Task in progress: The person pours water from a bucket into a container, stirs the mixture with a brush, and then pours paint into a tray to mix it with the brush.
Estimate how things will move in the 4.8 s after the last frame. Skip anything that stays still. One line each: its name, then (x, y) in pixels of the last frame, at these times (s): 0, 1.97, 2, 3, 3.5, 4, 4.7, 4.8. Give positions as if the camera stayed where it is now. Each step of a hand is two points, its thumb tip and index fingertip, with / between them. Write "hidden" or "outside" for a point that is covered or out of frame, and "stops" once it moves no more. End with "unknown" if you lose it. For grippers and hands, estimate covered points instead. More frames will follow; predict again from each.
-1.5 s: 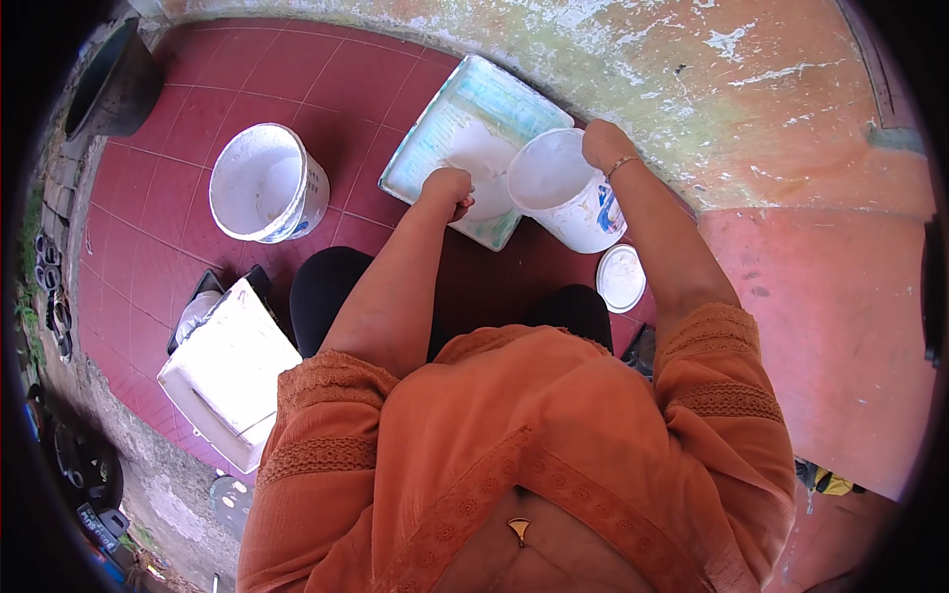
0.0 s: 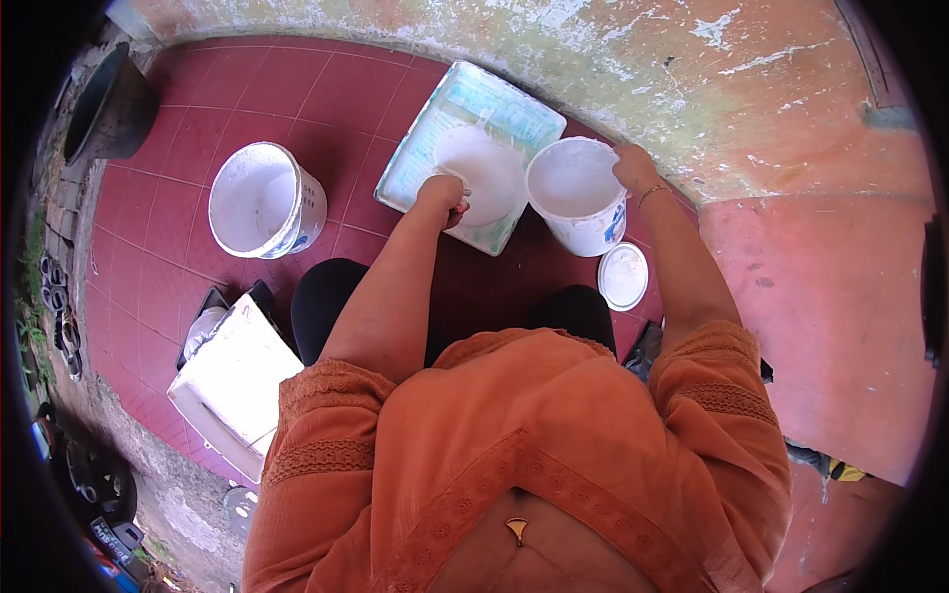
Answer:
white plastic paint bucket: (578, 194) (578, 201) (576, 200) (655, 271) (665, 274) stops
wide paintbrush: (449, 175) (464, 176) (464, 176) (497, 172) (516, 184) (503, 160) (538, 132) (544, 125)
left hand: (457, 188)/(462, 193) (459, 177)/(462, 196) (459, 177)/(462, 195) (489, 174)/(496, 194) (528, 179)/(527, 191) (515, 184)/(518, 194) (487, 209)/(500, 208) (435, 184)/(452, 176)
right hand: (618, 163)/(611, 157) (600, 236)/(598, 236) (599, 235)/(598, 236) (684, 329)/(687, 317) (591, 259)/(616, 207) (535, 208)/(525, 210) (560, 196)/(561, 179) (558, 188)/(561, 174)

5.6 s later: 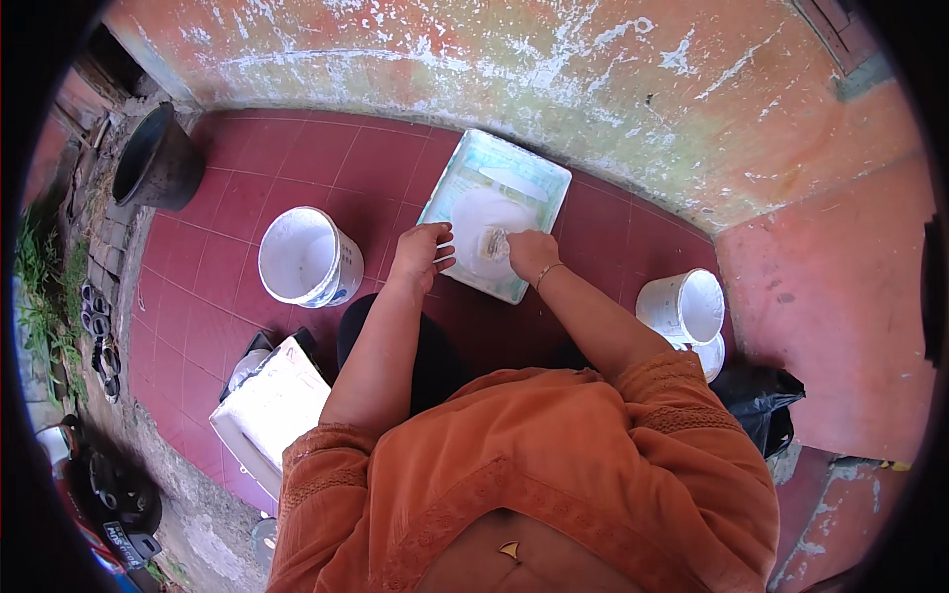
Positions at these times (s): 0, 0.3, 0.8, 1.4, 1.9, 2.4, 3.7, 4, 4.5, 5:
wide paintbrush: (497, 245) (519, 237) (503, 228) (517, 248) (513, 255) (514, 231) (482, 234) (499, 258) (503, 223) (503, 219)
right hand: (517, 247)/(519, 251) (539, 245)/(536, 244) (520, 238)/(521, 239) (533, 253)/(535, 257) (535, 255)/(536, 255) (531, 238)/(532, 243) (502, 239)/(505, 244) (519, 259)/(521, 264) (525, 235)/(526, 241) (523, 230)/(524, 234)

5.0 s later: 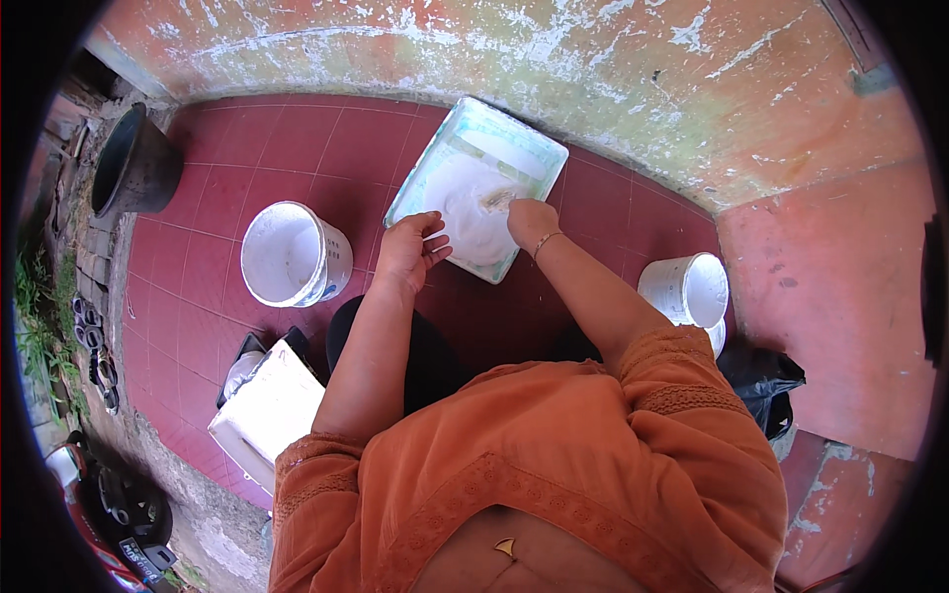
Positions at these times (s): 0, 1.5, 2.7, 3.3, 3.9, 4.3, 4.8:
wide paintbrush: (500, 202) (522, 137) (512, 186) (506, 191) (502, 186) (476, 193) (519, 149)
left hand: (432, 214)/(439, 214) (410, 214)/(410, 215) (430, 211)/(429, 214) (426, 212)/(426, 215) (453, 214)/(445, 209) (425, 228)/(409, 207) (374, 138)/(357, 123)
right hand: (522, 213)/(523, 217) (545, 121)/(549, 129) (526, 189)/(525, 186) (508, 179)/(513, 182) (512, 177)/(515, 179) (473, 196)/(483, 193) (526, 133)/(529, 149)

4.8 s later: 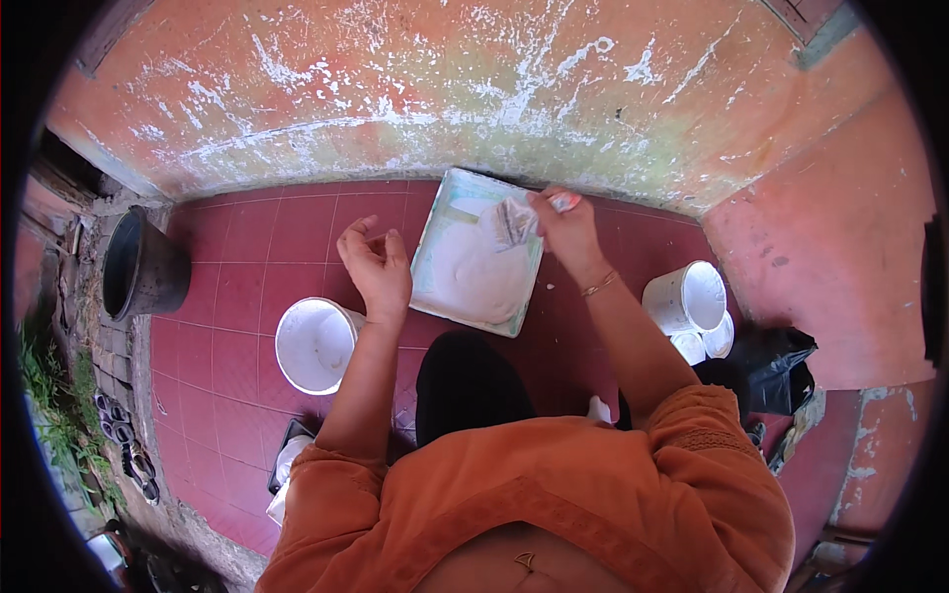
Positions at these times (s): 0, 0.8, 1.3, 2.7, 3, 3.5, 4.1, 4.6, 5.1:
wide paintbrush: (519, 218) (522, 213) (524, 234) (512, 207) (483, 217) (475, 219) (474, 231) (481, 240) (517, 216)
left hand: (392, 232)/(373, 221) (426, 247)/(414, 252) (427, 309)/(430, 319) (429, 306)/(452, 309) (430, 305)/(451, 309) (432, 308)/(445, 306) (444, 316)/(437, 316) stops
right hand: (522, 202)/(527, 215) (545, 177)/(540, 198) (534, 212)/(535, 220) (524, 190)/(525, 200) (501, 228)/(505, 225) (480, 205)/(483, 211) (482, 213)/(483, 219) (478, 258)/(487, 258) (532, 192)/(531, 199)

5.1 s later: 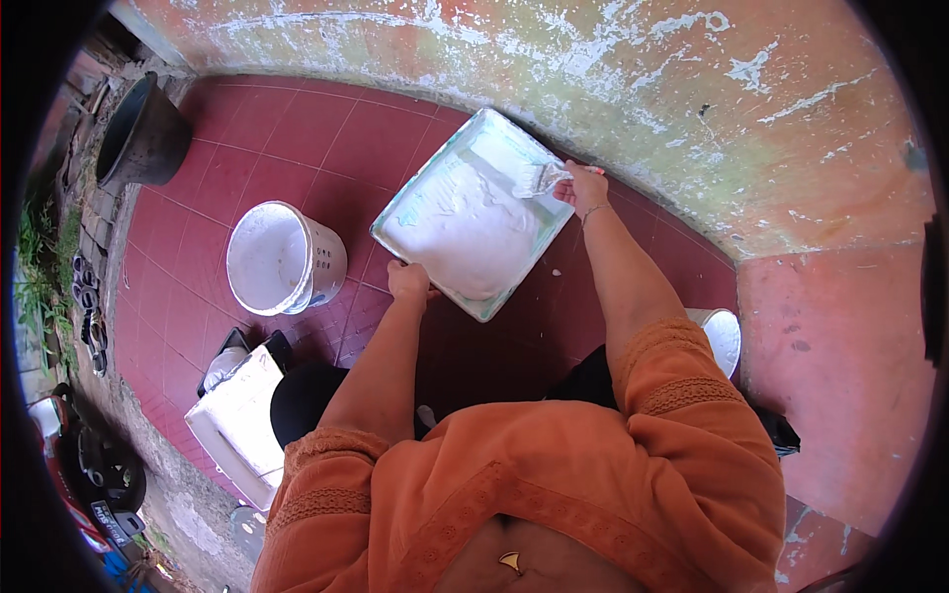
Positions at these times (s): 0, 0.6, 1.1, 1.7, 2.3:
wide paintbrush: (540, 179) (539, 185) (537, 168) (510, 168) (487, 202)
right hand: (566, 159)/(562, 166) (538, 183)/(543, 187) (533, 174)/(539, 172) (505, 175)/(508, 169) (489, 223)/(493, 216)

